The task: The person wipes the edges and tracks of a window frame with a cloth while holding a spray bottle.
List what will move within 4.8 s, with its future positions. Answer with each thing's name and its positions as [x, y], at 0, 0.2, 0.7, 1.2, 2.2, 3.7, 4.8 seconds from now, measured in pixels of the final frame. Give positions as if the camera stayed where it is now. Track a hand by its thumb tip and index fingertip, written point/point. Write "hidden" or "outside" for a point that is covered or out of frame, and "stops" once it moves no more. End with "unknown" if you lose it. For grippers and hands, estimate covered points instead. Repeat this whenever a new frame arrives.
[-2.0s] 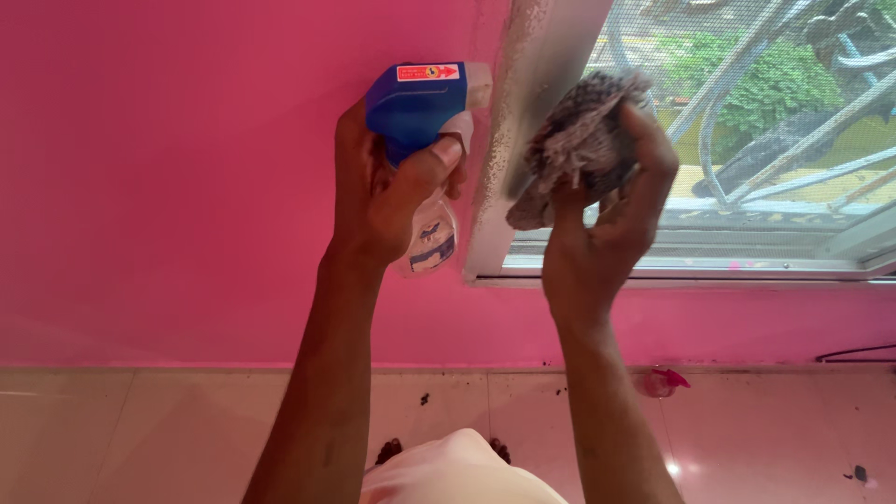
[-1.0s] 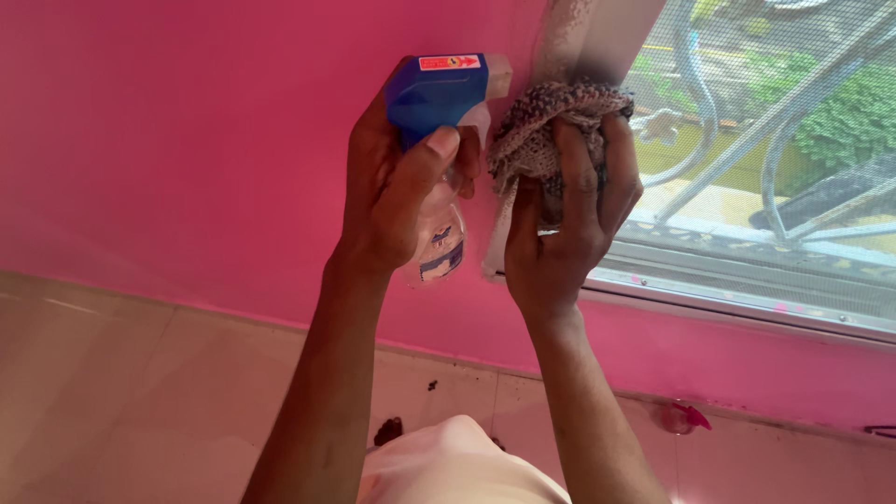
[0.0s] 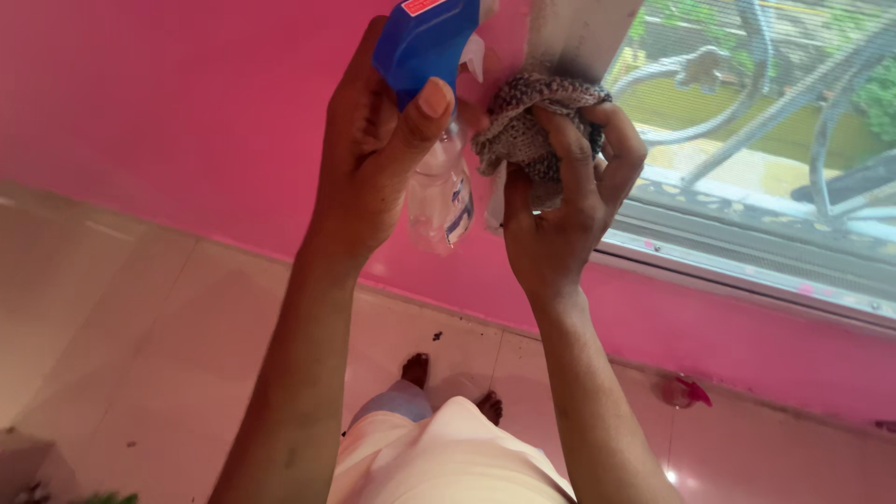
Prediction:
spray bottle with blue head: [431, 98] [429, 95] [401, 88] [377, 94] [392, 101] [407, 92] [401, 80]
gray knitted cloth: [539, 129] [540, 137] [560, 166] [524, 216] [564, 183] [556, 146] [514, 195]
left hand: [437, 98]/[439, 67] [436, 102]/[452, 16] [442, 116]/[434, 72] [423, 117]/[429, 83] [445, 115]/[441, 110] [452, 107]/[457, 92] [453, 91]/[446, 85]
right hand: [517, 158]/[540, 121] [521, 166]/[547, 132] [544, 180]/[599, 154] [562, 207]/[601, 207] [520, 168]/[645, 219] [528, 154]/[572, 137] [507, 206]/[548, 171]

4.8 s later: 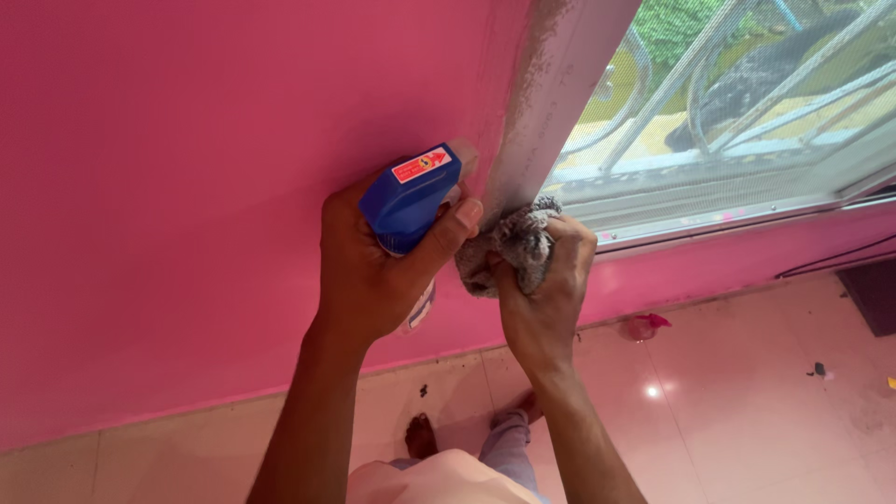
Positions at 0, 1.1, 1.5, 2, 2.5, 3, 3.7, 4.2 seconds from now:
spray bottle with blue head: [412, 214] [428, 221] [423, 224] [425, 228] [428, 226] [427, 222] [425, 230] [437, 231]
gray knitted cloth: [511, 248] [560, 222] [522, 234] [526, 232] [527, 235] [513, 245] [541, 250] [532, 244]
left hand: [472, 207]/[456, 201] [478, 222]/[466, 218] [473, 222]/[470, 206] [478, 225]/[472, 211] [480, 224]/[472, 216] [477, 217]/[467, 207] [475, 230]/[465, 228] [483, 227]/[473, 221]
right hand: [505, 258]/[537, 218] [514, 231]/[580, 217] [490, 303]/[538, 226] [492, 267]/[544, 215] [485, 263]/[505, 224] [479, 275]/[502, 237] [497, 267]/[601, 235] [494, 260]/[560, 214]

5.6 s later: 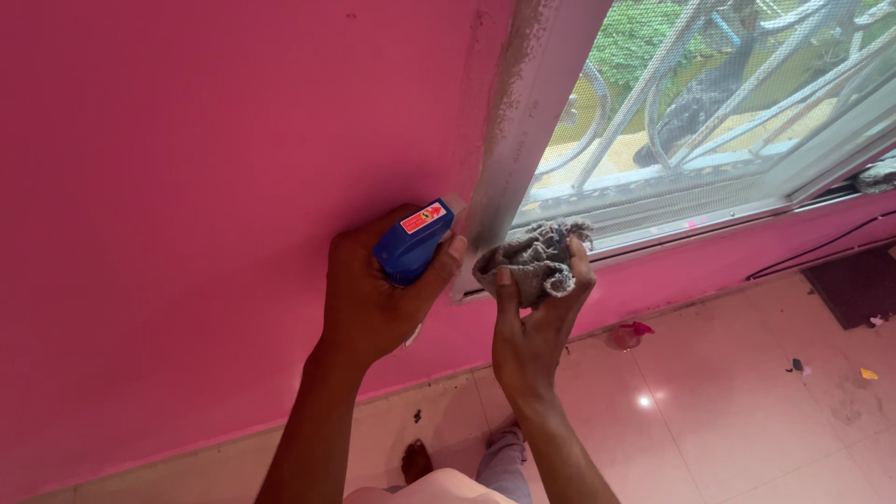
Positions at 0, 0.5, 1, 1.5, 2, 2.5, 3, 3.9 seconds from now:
gray knitted cloth: [532, 262] [504, 240] [500, 245] [488, 266] [541, 262] [497, 256] [493, 259] [514, 268]
left hand: [458, 243]/[449, 241] [459, 235]/[453, 225] [463, 232]/[455, 214] [456, 230]/[449, 220] [466, 241]/[443, 243] [464, 245]/[443, 246] [465, 245]/[447, 246] [458, 255]/[440, 251]
right hand: [503, 272]/[571, 240] [474, 263]/[524, 214] [474, 268]/[520, 219] [470, 289]/[512, 233] [521, 265]/[581, 238] [463, 275]/[513, 237] [463, 280]/[499, 243] [501, 272]/[539, 246]

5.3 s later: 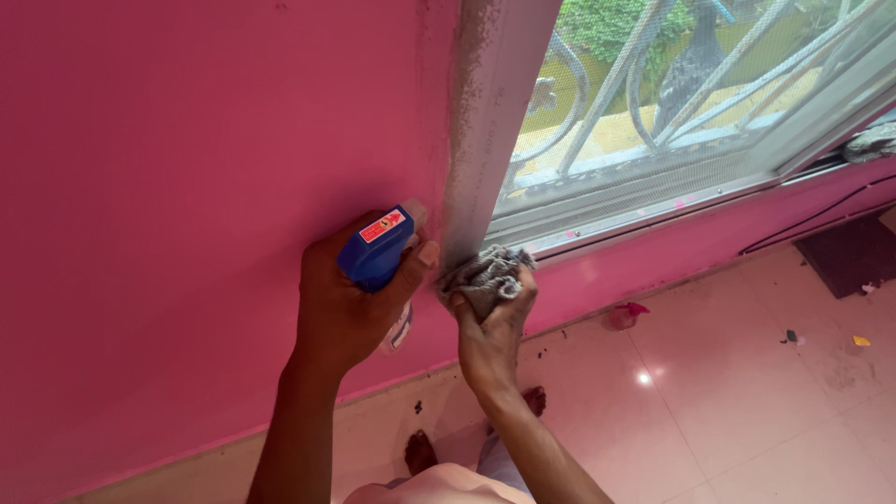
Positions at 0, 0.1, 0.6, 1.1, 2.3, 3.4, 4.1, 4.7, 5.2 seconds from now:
spray bottle with blue head: [379, 259] [382, 259] [385, 260] [384, 262] [375, 270] [372, 321] [389, 322] [430, 340] [428, 306]
gray knitted cloth: [484, 277] [498, 277] [482, 265] [477, 270] [472, 275] [502, 305] [486, 306] [489, 296] [474, 297]
left hand: [428, 248]/[420, 234] [431, 250]/[418, 225] [433, 253]/[421, 244] [436, 254]/[420, 252] [426, 264]/[408, 267] [423, 323]/[405, 298] [409, 328]/[391, 277] [455, 351]/[427, 291] [439, 306]/[426, 238]
right hand: [456, 294]/[521, 258] [465, 290]/[531, 261] [454, 290]/[503, 247] [457, 295]/[499, 250] [457, 296]/[491, 255] [497, 307]/[509, 292] [486, 305]/[488, 297] [497, 290]/[479, 290] [471, 289]/[476, 278]

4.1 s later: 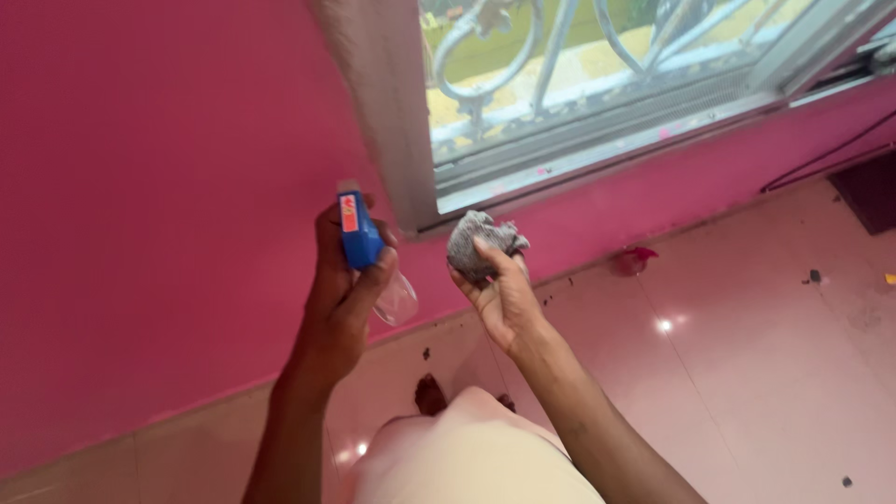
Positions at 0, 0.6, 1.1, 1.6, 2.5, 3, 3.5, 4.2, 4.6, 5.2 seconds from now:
spray bottle with blue head: [367, 249] [404, 262] [406, 232] [413, 179] [436, 181] [441, 174] [435, 174] [427, 168] [440, 165] [433, 177]
gray knitted cloth: [483, 244] [487, 234] [472, 236] [471, 204] [484, 217] [486, 208] [486, 211] [467, 220] [471, 219] [477, 219]
sliding mesh window panel: [581, 77] [581, 77] [581, 77] [581, 77] [581, 77] [581, 77] [581, 77] [581, 77] [528, 40] [539, 20]
left hand: [386, 253]/[368, 205] [424, 268]/[403, 217] [415, 230]/[403, 166] [420, 204]/[426, 140] [450, 211]/[445, 143] [457, 204]/[447, 138] [448, 199]/[440, 135] [443, 186]/[438, 137] [452, 187]/[447, 131] [448, 201]/[444, 147]
right hand: [481, 241]/[487, 236] [493, 226]/[478, 229] [467, 227]/[475, 217] [456, 198]/[470, 194] [457, 205]/[512, 235] [461, 196]/[512, 223] [472, 195]/[501, 204] [452, 210]/[475, 216] [449, 203]/[481, 224] [458, 202]/[487, 223]

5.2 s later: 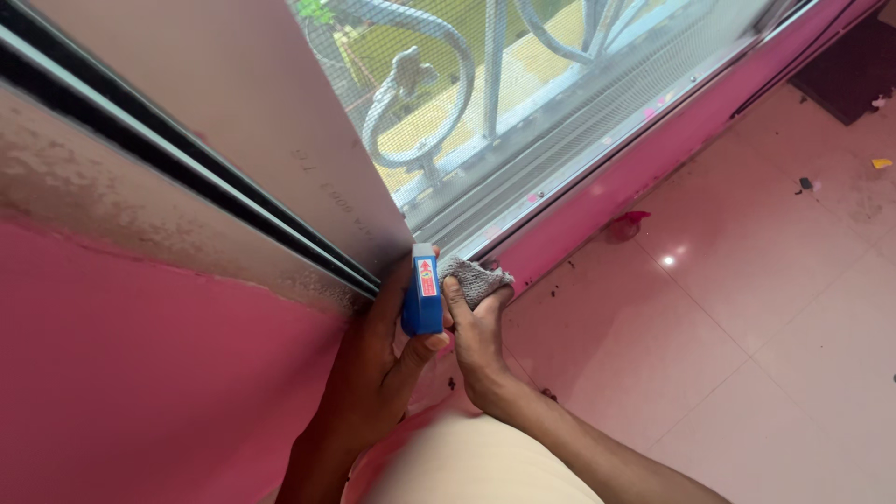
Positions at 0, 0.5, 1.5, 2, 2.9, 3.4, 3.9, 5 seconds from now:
spray bottle with blue head: [423, 300] [412, 296] [402, 297] [408, 299] [412, 300] [407, 328] [404, 277] [403, 278]
gray knitted cloth: [475, 281] [465, 285] [459, 276] [464, 277] [479, 283] [465, 298] [479, 250] [550, 225]
sliding mesh window panel: [483, 105] [474, 103] [449, 95] [452, 131] stops
left hand: [448, 330]/[422, 256] [435, 325]/[415, 250] [427, 321]/[395, 242] [433, 325]/[396, 239] [438, 331]/[400, 254] [441, 355]/[414, 284] [432, 297]/[404, 223] [430, 299]/[418, 234]
right hand: [451, 278]/[485, 275] [436, 280]/[474, 274] [439, 270]/[470, 270] [451, 265]/[480, 265] [482, 280]/[474, 268] [457, 289]/[464, 280] [481, 239]/[470, 237] [582, 233]/[533, 213]

